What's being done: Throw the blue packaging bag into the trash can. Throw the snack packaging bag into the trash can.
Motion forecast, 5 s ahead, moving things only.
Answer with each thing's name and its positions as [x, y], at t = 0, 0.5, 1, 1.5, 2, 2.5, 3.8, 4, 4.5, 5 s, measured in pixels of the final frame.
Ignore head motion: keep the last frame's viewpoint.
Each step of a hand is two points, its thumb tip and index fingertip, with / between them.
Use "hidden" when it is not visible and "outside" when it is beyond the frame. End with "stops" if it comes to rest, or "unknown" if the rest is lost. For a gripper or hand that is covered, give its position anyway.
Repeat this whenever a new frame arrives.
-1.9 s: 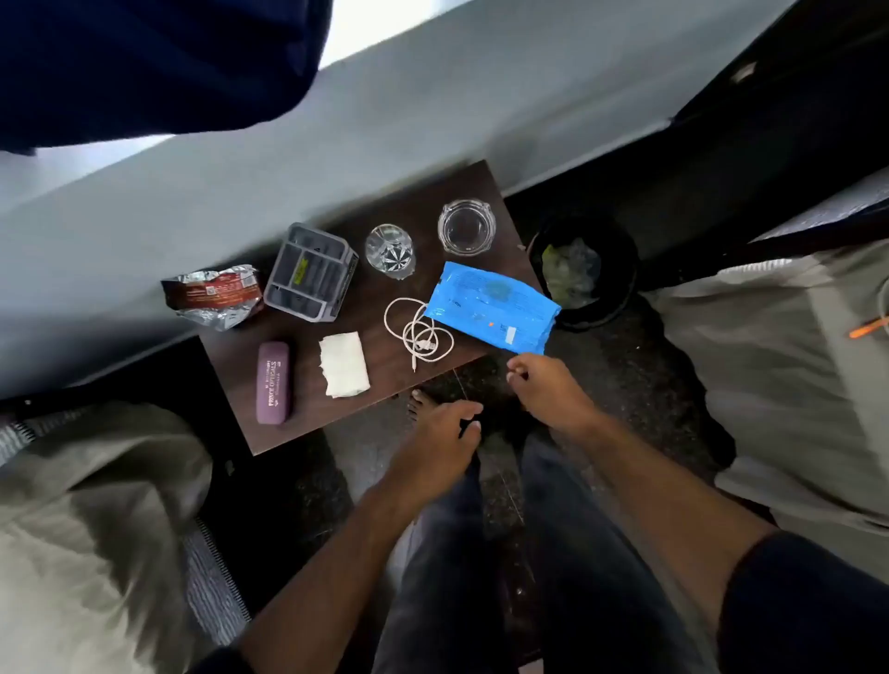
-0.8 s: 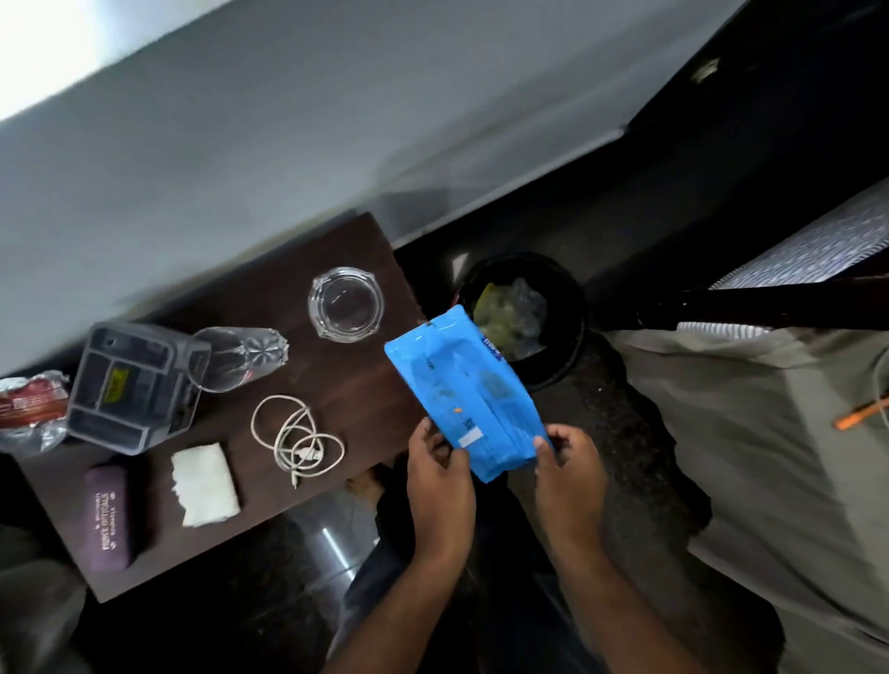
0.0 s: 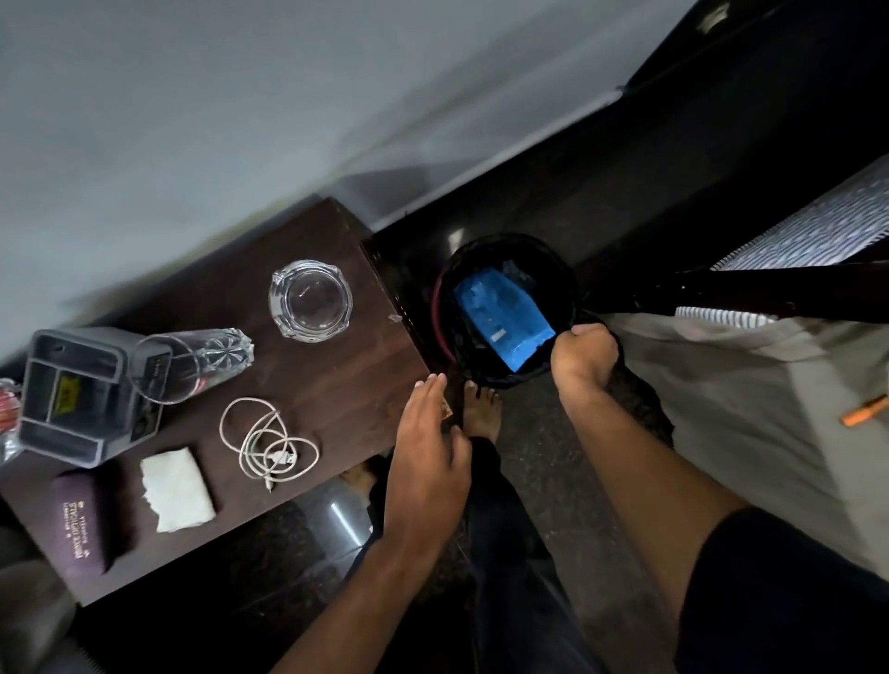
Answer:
blue packaging bag: [503, 318] [500, 339] stops
red and silver snack bag: [8, 417] [8, 417] [8, 417] [8, 417] outside outside [527, 314] [526, 318] [492, 306] [413, 347]
left hand: [449, 432]/[438, 377] [343, 461]/[358, 419] [7, 592]/[19, 551] outside outside outside [395, 368]/[403, 320] [428, 361]/[424, 317] [447, 333]/[438, 291] [358, 361]/[371, 323]
right hand: [575, 340]/[575, 330] [360, 297]/[335, 287] outside outside outside outside [571, 341]/[569, 356] [560, 337]/[562, 345] [522, 326]/[517, 333] [398, 281]/[375, 279]

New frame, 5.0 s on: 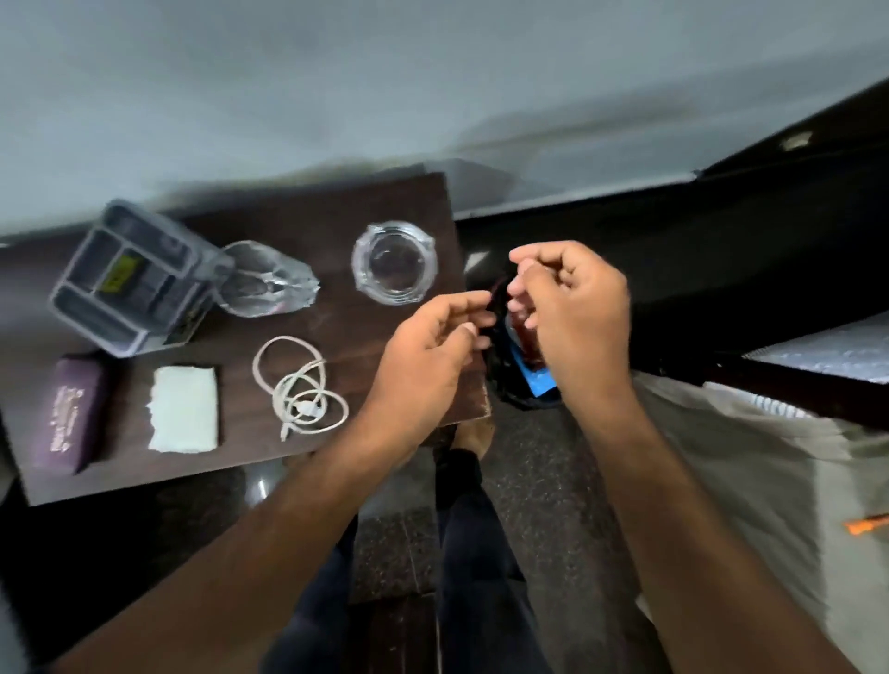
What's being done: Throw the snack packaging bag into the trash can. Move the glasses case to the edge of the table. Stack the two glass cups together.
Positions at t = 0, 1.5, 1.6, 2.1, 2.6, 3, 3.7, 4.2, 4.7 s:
purple glasses case: [69, 414] [69, 413] [81, 411] [29, 368] [3, 265] [16, 256] [26, 254] stops
tall drinking glass: [264, 279] [264, 279] [264, 279] [264, 279] [264, 279] [264, 279] [264, 279] [264, 279] [284, 274]
left hand: [463, 331]/[486, 298] [22, 501]/[36, 484] [22, 491]/[39, 479] outside outside outside [17, 390]/[17, 334] [166, 343]/[151, 274] [293, 320]/[270, 224]
right hand: [534, 266]/[514, 257] [29, 398]/[46, 353] [38, 394]/[52, 346] outside/[36, 307] outside/[20, 244] outside/[13, 217] [27, 140]/outside [260, 163]/[230, 140] [380, 319]/[410, 213]

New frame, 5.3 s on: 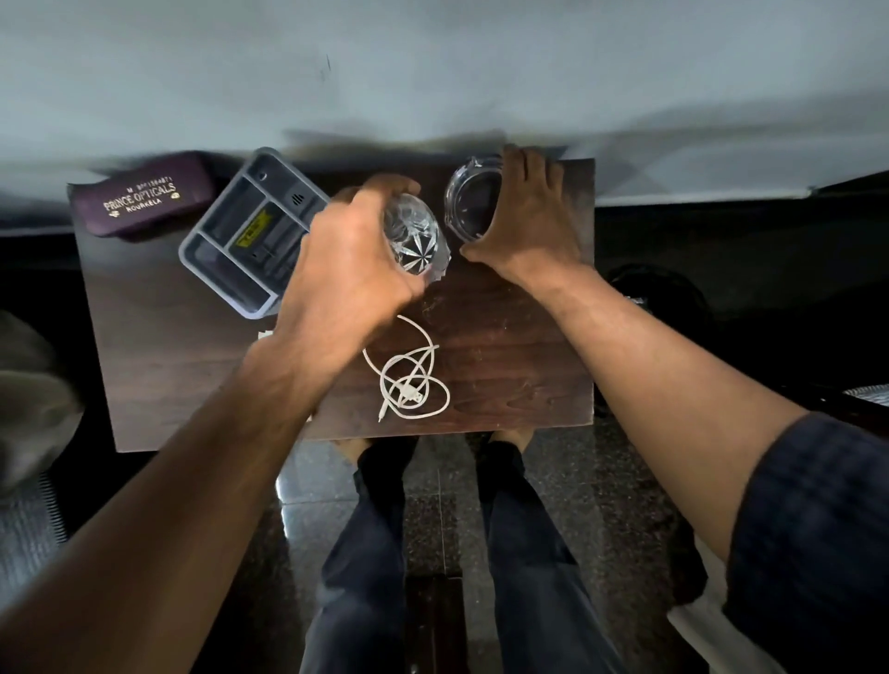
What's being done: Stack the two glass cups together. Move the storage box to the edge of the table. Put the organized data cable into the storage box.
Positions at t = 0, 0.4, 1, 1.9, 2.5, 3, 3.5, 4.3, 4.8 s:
tall drinking glass: [413, 236] [432, 185] [505, 177] [490, 175] stops
gray compartment storage box: [256, 232] [256, 232] [256, 232] [256, 232] [268, 230] [288, 200] [319, 189] stops
white data cable: [407, 374] [407, 374] [407, 374] [407, 374] [407, 374] [407, 374] [407, 374] [418, 368] [445, 377]
left hand: [448, 274]/[415, 186] [460, 226]/[432, 124] [505, 213]/[519, 127] [236, 352]/[237, 307] [182, 276]/[218, 271] [125, 163]/[237, 170] [181, 144]/[264, 164] [454, 380]/[387, 301] [483, 378]/[442, 346]
right hand: [462, 254]/[510, 151] [483, 261]/[531, 149] [551, 286]/[600, 218] [343, 249]/[312, 203] [312, 236]/[302, 190] [350, 256]/[337, 201] [384, 254]/[374, 202] [439, 430]/[433, 429] [457, 399]/[452, 384]

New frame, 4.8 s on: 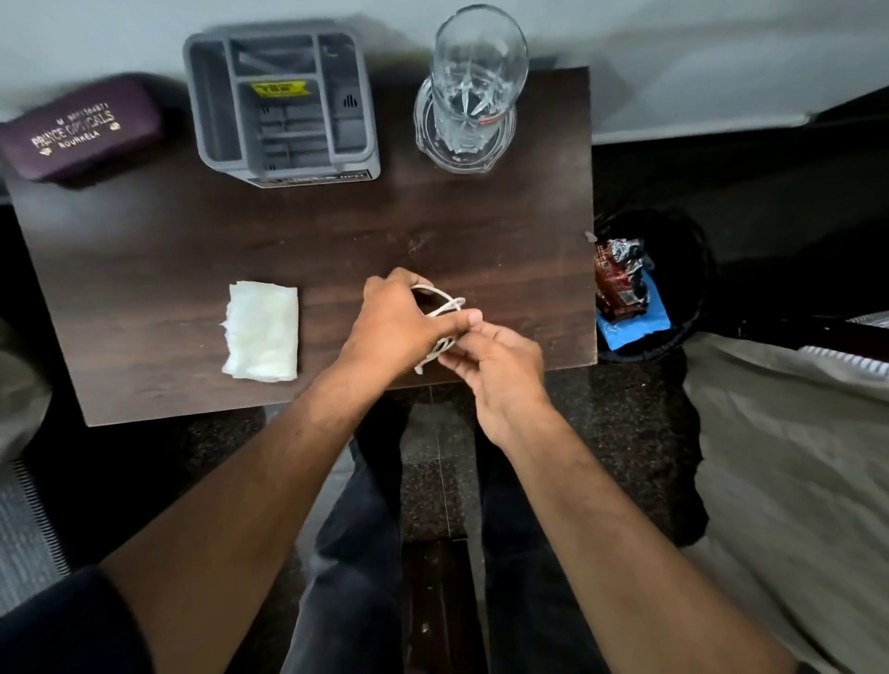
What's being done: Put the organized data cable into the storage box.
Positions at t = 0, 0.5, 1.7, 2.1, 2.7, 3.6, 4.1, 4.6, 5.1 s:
white data cable: [438, 322] [435, 283] [338, 211] [367, 223] [341, 202] [325, 108] [314, 110] [349, 103] [325, 88]
left hand: [479, 316]/[433, 288] [463, 253]/[450, 253] [288, 128]/[364, 162] [328, 152]/[368, 192] [360, 153]/[338, 149] [317, 89]/[333, 63] [301, 67]/[327, 64] [335, 77]/[371, 63] [303, 132]/[319, 104]
right hand: [452, 344]/[446, 329] [487, 260]/[491, 243] [386, 217]/[401, 86] [379, 216]/[416, 135] [357, 100]/[402, 8] [356, 67]/[337, 114] [317, 59]/[292, 89] [348, 55]/[336, 56] [331, 19]/[324, 37]

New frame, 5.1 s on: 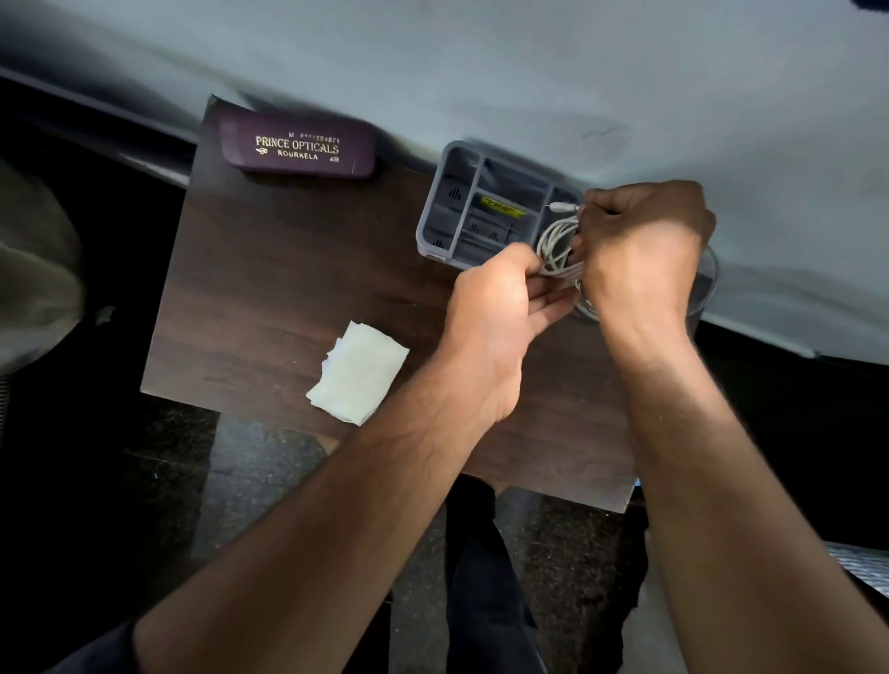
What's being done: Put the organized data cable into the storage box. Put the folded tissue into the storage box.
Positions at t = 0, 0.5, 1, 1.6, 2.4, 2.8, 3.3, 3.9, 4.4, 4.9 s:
white data cable: [560, 243] [568, 249] [545, 238] [550, 230] [553, 226] [555, 231] stops
folded white tissue: [357, 372] [357, 372] [357, 372] [357, 372] [357, 372] [357, 372] [357, 372] [365, 357] [409, 289] [510, 175]
left hand: [536, 275]/[564, 265] [540, 268]/[565, 270] [542, 277]/[562, 299] [546, 261]/[539, 257] [546, 274]/[543, 221] [532, 280]/[531, 233] [380, 351]/[403, 334] [328, 376]/[328, 347] [369, 312]/[376, 272] [482, 219]/[489, 195]

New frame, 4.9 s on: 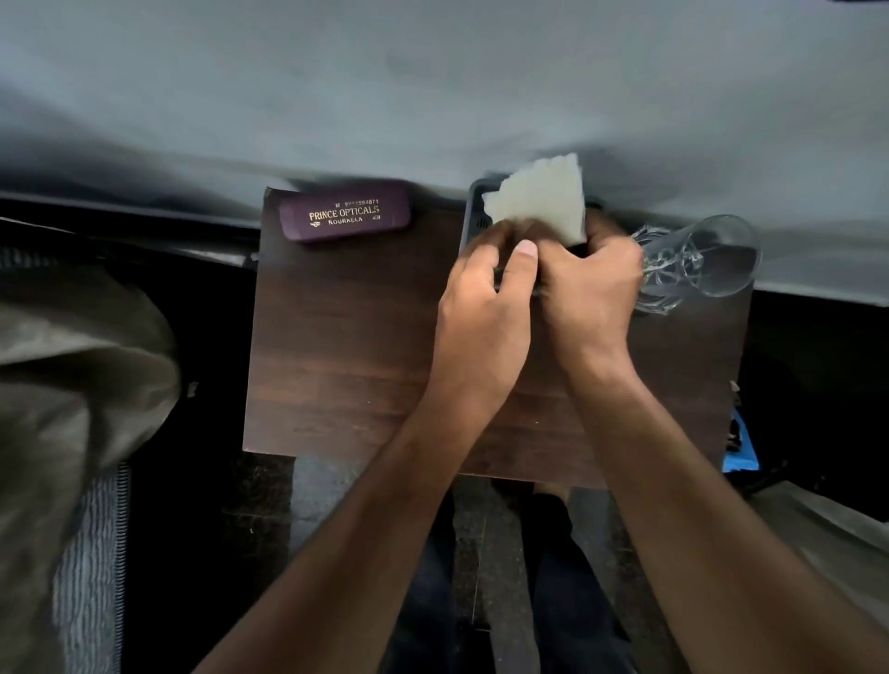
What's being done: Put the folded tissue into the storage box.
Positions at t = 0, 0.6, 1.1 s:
folded white tissue: [539, 199] [497, 215] [480, 227]
left hand: [523, 242]/[523, 219] [494, 239]/[469, 211] [426, 287]/[422, 256]
right hand: [527, 224]/[531, 228] [487, 236]/[487, 253] [501, 226]/[488, 255]

